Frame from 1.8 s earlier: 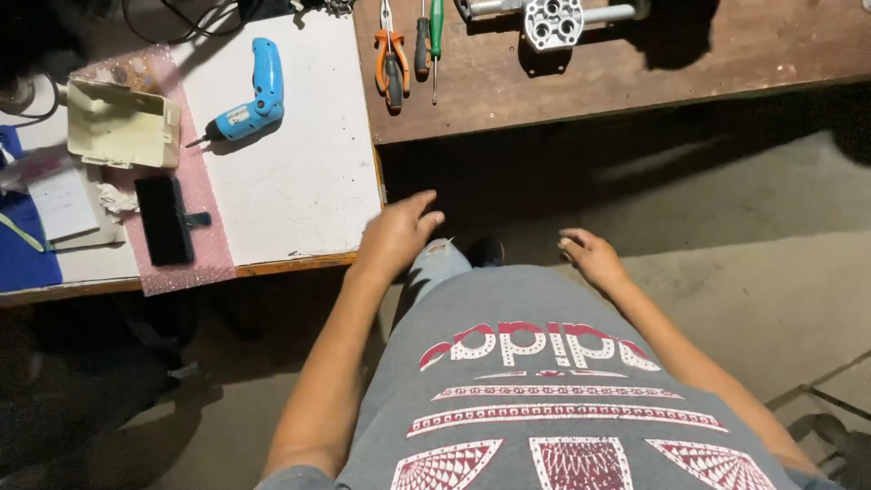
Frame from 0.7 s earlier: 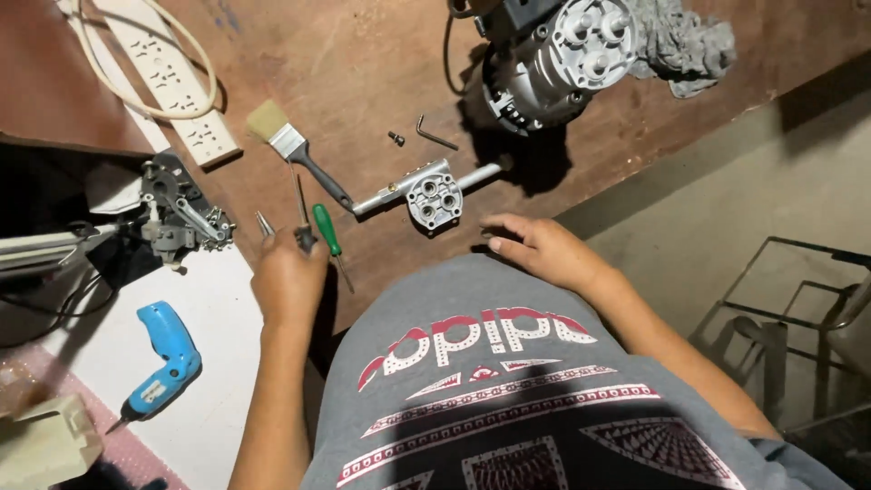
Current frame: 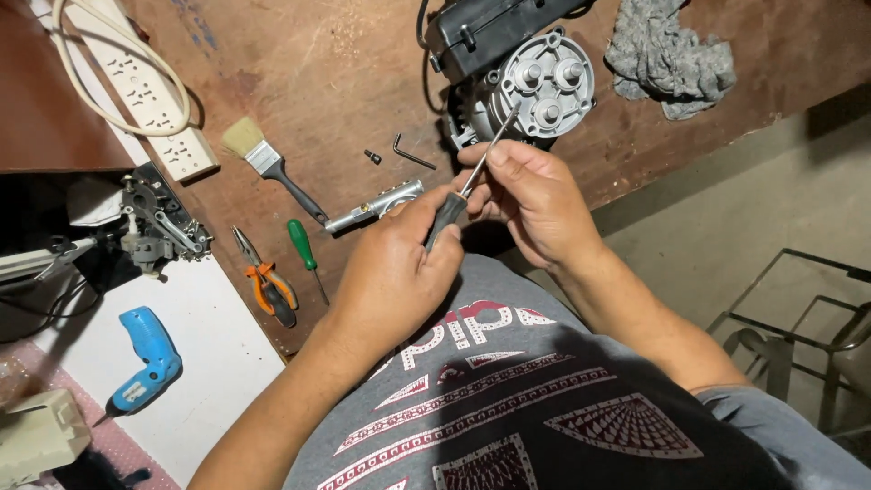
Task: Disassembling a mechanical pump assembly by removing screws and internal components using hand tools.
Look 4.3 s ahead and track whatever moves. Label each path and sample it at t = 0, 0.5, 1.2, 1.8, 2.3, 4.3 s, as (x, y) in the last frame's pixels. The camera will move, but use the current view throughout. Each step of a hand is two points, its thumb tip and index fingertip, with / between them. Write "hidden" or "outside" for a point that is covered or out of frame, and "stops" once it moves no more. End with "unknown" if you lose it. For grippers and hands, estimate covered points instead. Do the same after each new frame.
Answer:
small black-handled screwdriver: (465, 189) (478, 176) (485, 176) (476, 176) (495, 217) (522, 202)
left hand: (456, 229)/(460, 186) (474, 212)/(478, 176) (486, 226)/(476, 164) (475, 229)/(464, 170) (503, 85)/(517, 71) unknown
right hand: (492, 152)/(463, 152) (501, 139)/(477, 148) (501, 137)/(480, 153) (489, 146)/(468, 156) (494, 182)/(488, 205) (523, 190)/(517, 208)

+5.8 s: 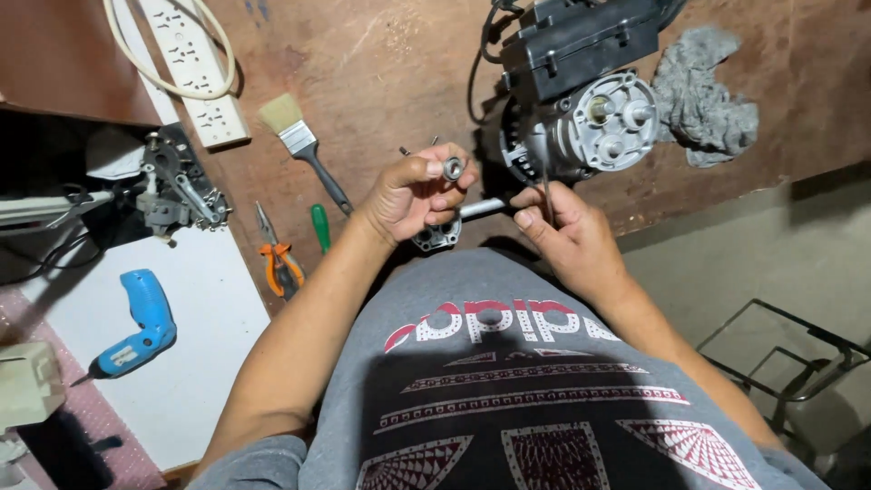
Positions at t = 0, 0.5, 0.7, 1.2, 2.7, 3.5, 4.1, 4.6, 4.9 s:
small black-handled screwdriver: (550, 208) (467, 180) (442, 155) (383, 91) (525, 205) (432, 247) (348, 282) (296, 335) (297, 248)
silver metal ring: (453, 169) (431, 176) (406, 149) (363, 89) stops
left hand: (439, 170)/(460, 167) (424, 172)/(448, 167) (399, 153)/(414, 158) (349, 176)/(373, 185) (501, 268)/(507, 246) (392, 298)/(407, 263) (327, 325)/(327, 289) (299, 340)/(302, 326) (304, 276)/(281, 258)
right hand: (518, 214)/(513, 208) (415, 189)/(423, 157) (399, 161)/(405, 134) (367, 101)/(366, 75) (541, 170)/(507, 179) (496, 175)/(475, 188) (379, 242)/(385, 254) (393, 231)/(405, 247) (325, 226)/(349, 238)

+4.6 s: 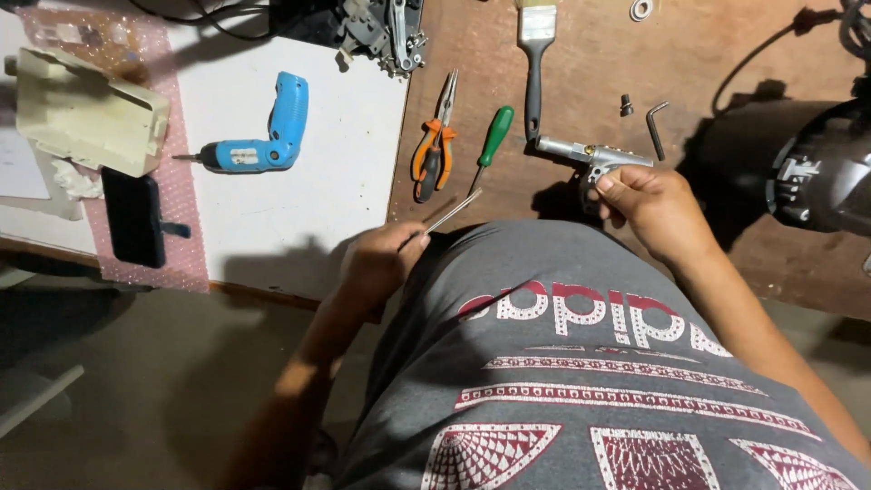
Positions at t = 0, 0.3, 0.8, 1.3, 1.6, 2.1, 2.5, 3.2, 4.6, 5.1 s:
small black-handled screwdriver: (426, 230) (466, 145) (492, 134) stops
larger black and orange screwdriver: (433, 161) (433, 161) (431, 147) (638, 223) (779, 220) (869, 207) outside (867, 211) outside (849, 272)
thin yellowish washer: outside outside outside outside outside outside outside outside outside (857, 122)
left hand: (432, 238)/(432, 224) (461, 176)/(446, 146) (439, 168)/(418, 165) (613, 233)/(620, 212) (781, 241)/(784, 219) outside outside outside/(855, 202) outside outside
right hand: (592, 181)/(591, 204) (533, 138)/(542, 165) (575, 182)/(570, 190) (713, 204)/(693, 211) (826, 234)/(765, 211) (867, 219)/(810, 208) outside/(860, 232) outside/(817, 228) outside outside/(823, 264)

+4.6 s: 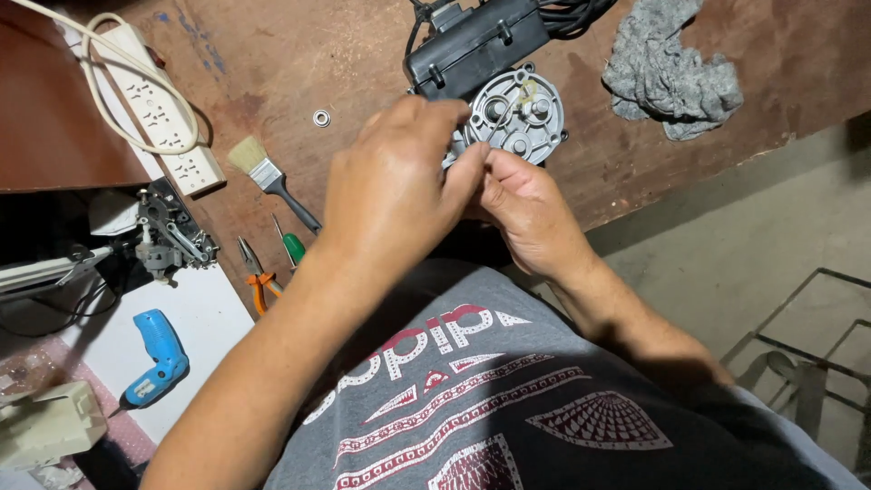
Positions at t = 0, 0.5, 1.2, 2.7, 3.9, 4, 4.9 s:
larger black and orange screwdriver: (483, 170) (500, 222) (578, 148) (574, 194) (567, 144) (564, 149) (548, 155)
thin yellowish washer: (495, 110) (411, 130) (331, 149) (330, 114) (320, 113) stops
left hand: (481, 153)/(460, 118) (495, 112)/(484, 106) (338, 148)/(327, 146) (335, 120)/(327, 105) (436, 150)/(429, 117) (453, 155)/(447, 126) (493, 160)/(483, 134)
right hand: (474, 181)/(458, 182) (503, 224)/(487, 225) (583, 141)/(577, 148) (562, 149)/(555, 151) (567, 142)/(561, 146) (566, 141)/(558, 146) (548, 151)/(542, 155)

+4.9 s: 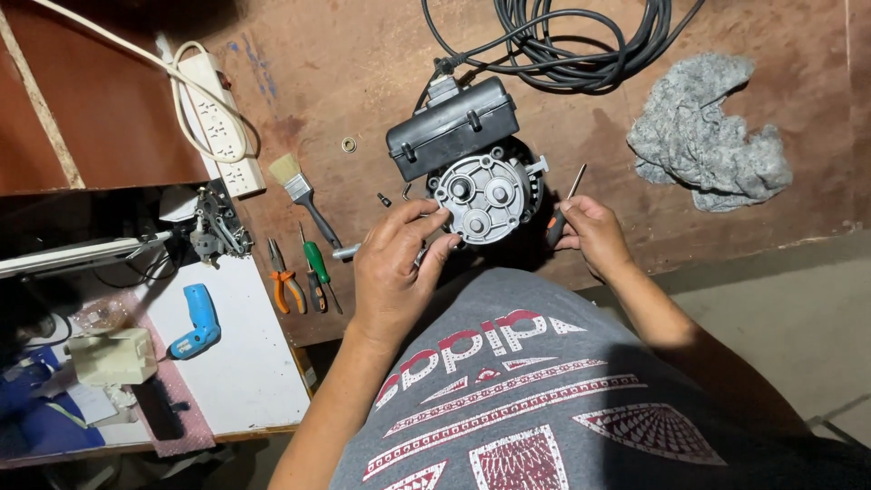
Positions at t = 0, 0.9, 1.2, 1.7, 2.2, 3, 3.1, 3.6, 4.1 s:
larger black and orange screwdriver: (563, 208) (570, 212) (613, 208) (556, 226) (529, 230) (507, 199) (501, 198) (515, 186) (530, 179)
left hand: (457, 236)/(448, 214) (460, 236)/(449, 215) (458, 237)/(447, 213) (460, 240)/(452, 216) (460, 246)/(447, 207) (474, 244)/(436, 185) (472, 242)/(438, 185) (470, 238)/(442, 176) (465, 235)/(437, 178)
right hand: (564, 204)/(558, 207) (570, 204)/(564, 206) (624, 193)/(605, 186) (555, 238)/(552, 208) (525, 238)/(526, 216) (509, 207)/(514, 194) (507, 200)/(514, 199) (519, 188)/(544, 187) (525, 191)/(527, 169)

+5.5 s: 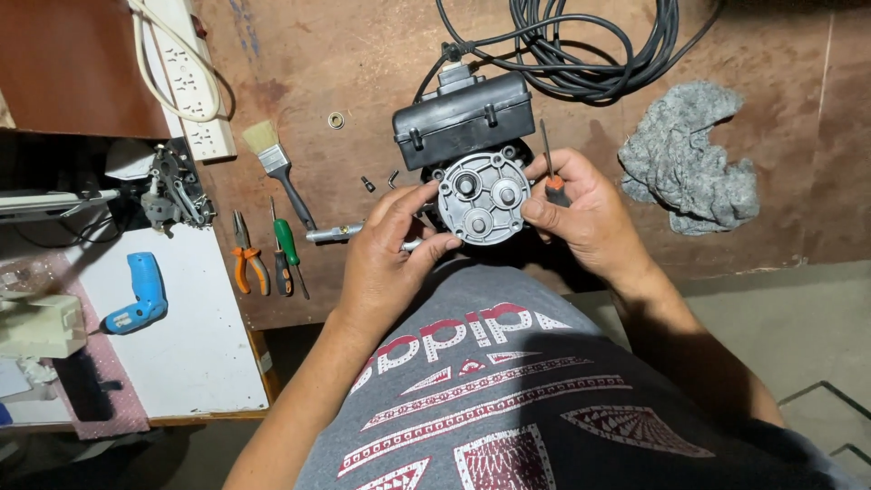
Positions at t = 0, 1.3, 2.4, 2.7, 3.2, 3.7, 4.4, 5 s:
larger black and orange screwdriver: (554, 180) (440, 269) (427, 226) (428, 225) stops
left hand: (457, 239)/(434, 182) (418, 304)/(421, 268) (405, 249)/(411, 227) (405, 252)/(409, 218) (405, 254)/(411, 217) (394, 238)/(410, 210) (387, 227)/(416, 221) (388, 226)/(417, 217)
right hand: (520, 206)/(529, 173) (460, 270)/(438, 255) (445, 228)/(426, 244) (443, 227)/(422, 242) (439, 226)/(418, 238) (436, 224)/(419, 241) stops

